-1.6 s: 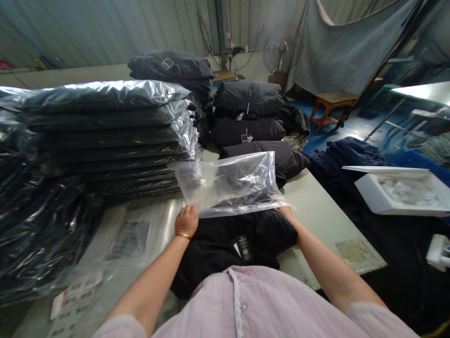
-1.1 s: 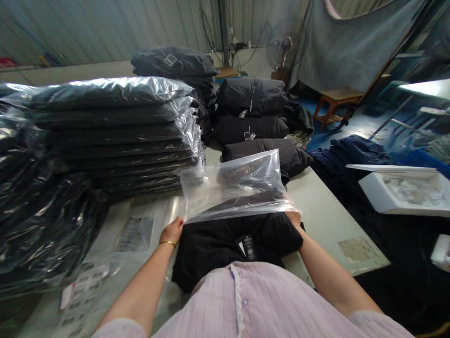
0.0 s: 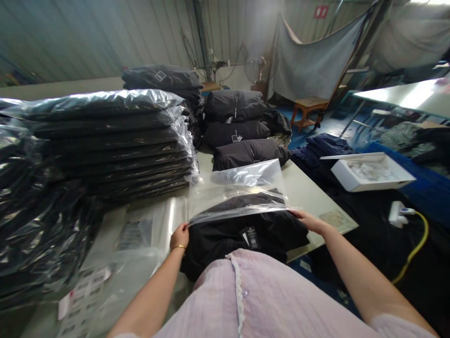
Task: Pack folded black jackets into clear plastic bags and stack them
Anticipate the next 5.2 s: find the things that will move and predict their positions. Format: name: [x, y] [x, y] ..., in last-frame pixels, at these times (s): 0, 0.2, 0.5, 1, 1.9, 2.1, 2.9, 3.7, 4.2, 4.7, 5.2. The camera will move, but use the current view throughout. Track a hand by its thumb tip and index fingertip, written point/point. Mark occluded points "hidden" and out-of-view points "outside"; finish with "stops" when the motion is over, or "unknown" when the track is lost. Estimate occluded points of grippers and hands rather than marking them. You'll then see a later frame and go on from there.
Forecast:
clear plastic bag: [238, 192] [239, 191] [235, 192] [230, 192] [225, 194] [222, 198] [228, 200] [232, 196] [233, 197] [239, 204] [243, 215]
left hand: [188, 226]/[190, 226] [190, 225]/[191, 223] [191, 225]/[193, 222] [193, 228]/[195, 225] [189, 232]/[192, 233] [195, 244]/[198, 242] [206, 230]/[206, 226] [212, 232]/[215, 227] [191, 231]/[190, 233] [194, 243]/[194, 248] [200, 268]/[194, 260]
right hand: [290, 219]/[285, 213] [305, 214]/[300, 212] [240, 237]/[236, 235] [176, 269]/[198, 236] [217, 236]/[222, 222] [211, 239]/[216, 224] [222, 250]/[227, 238] [276, 218]/[278, 216] [284, 200]/[282, 199] [296, 211]/[294, 213] [303, 237]/[304, 235]

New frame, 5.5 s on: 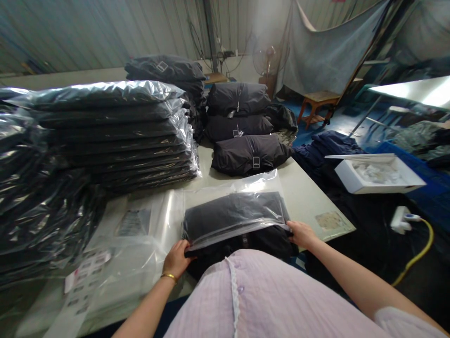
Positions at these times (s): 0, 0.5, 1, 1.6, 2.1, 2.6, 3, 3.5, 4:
folded black jacket: [237, 226] [236, 214] [236, 220] [240, 216] [238, 208] [235, 209] [236, 208] [234, 207] [231, 207]
clear plastic bag: [236, 212] [236, 205] [236, 208] [235, 205] [233, 200] stops
left hand: [192, 255]/[189, 251] [192, 234]/[188, 235] [185, 236]/[186, 235] [184, 236]/[186, 237] [189, 245]/[186, 236] [192, 233]/[197, 230] [200, 235]/[203, 232] [254, 239]/[260, 225] [271, 242]/[275, 228]
right hand: [291, 238]/[288, 230] [293, 220]/[293, 220] [257, 235]/[247, 224] [207, 251]/[200, 245] [204, 241]/[195, 234] [244, 226]/[241, 218] [284, 214]/[281, 205] [282, 226]/[285, 218] [281, 220]/[282, 221]

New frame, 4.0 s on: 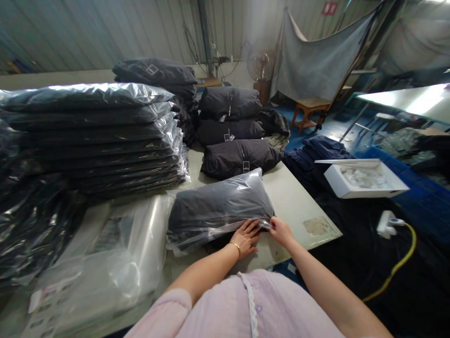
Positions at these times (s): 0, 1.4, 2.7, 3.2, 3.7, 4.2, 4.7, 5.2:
clear plastic bag: [220, 209] [220, 217] [219, 217] [219, 218] [217, 220] [220, 220] [222, 218] [221, 224]
left hand: [259, 251]/[262, 237] [181, 249]/[186, 246] [206, 228]/[205, 207] unknown
right hand: [269, 227]/[270, 228] [279, 249]/[278, 250] [232, 216]/[238, 198] [250, 213]/[256, 199] [225, 236]/[228, 215] [225, 245]/[230, 221] unknown

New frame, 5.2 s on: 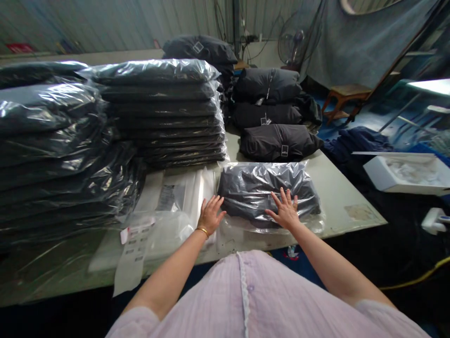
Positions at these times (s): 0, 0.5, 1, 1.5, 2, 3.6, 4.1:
sheet of barcode stickers: [134, 253] [134, 253] [134, 241] [152, 219] [167, 200] [168, 203] [170, 203]
left hand: [224, 212]/[223, 199] [175, 219]/[177, 208] [131, 239]/[118, 240] unknown
right hand: [267, 209]/[271, 193] [202, 239]/[196, 225] [187, 225]/[190, 216] [195, 215]/[195, 205] [198, 209]/[201, 214] [191, 224]/[195, 225] [198, 216]/[198, 217]

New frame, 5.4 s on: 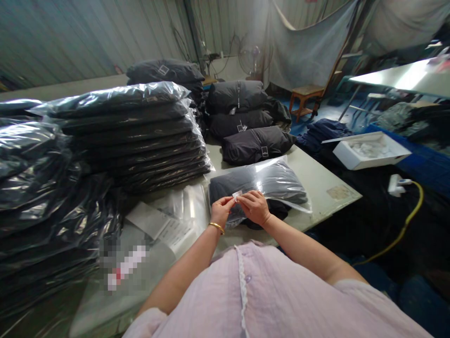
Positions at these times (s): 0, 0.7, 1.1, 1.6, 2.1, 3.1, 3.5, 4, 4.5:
clear plastic bag: [259, 187] [259, 187] [253, 188] [252, 193] stops
small white barcode sticker: [237, 195] [240, 191] [282, 162] [272, 173] [262, 180] [263, 178] [254, 186] [253, 189] [253, 190]
left hand: [237, 199]/[236, 199] [234, 195]/[234, 193] [250, 178]/[248, 167] [270, 223]/[276, 203] [263, 207]/[260, 192] unknown
right hand: [239, 204]/[235, 201] [245, 190]/[246, 194] [285, 163]/[284, 165] [276, 174]/[276, 176] [266, 180]/[266, 182] [266, 178]/[266, 181] [258, 185]/[259, 189] stops

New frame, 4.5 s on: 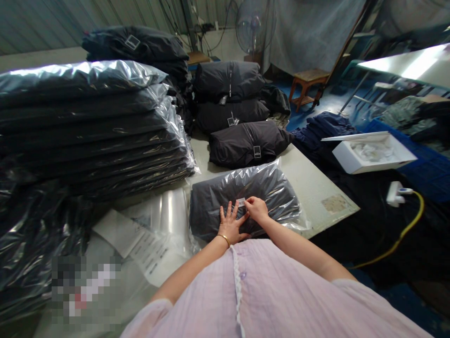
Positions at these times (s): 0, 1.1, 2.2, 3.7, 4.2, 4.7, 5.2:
left hand: [249, 236]/[249, 213] [247, 222]/[248, 207] [220, 218]/[212, 204] [218, 221]/[211, 207] unknown
right hand: [245, 201]/[245, 204] [249, 211]/[241, 206] [277, 202]/[279, 189] stops

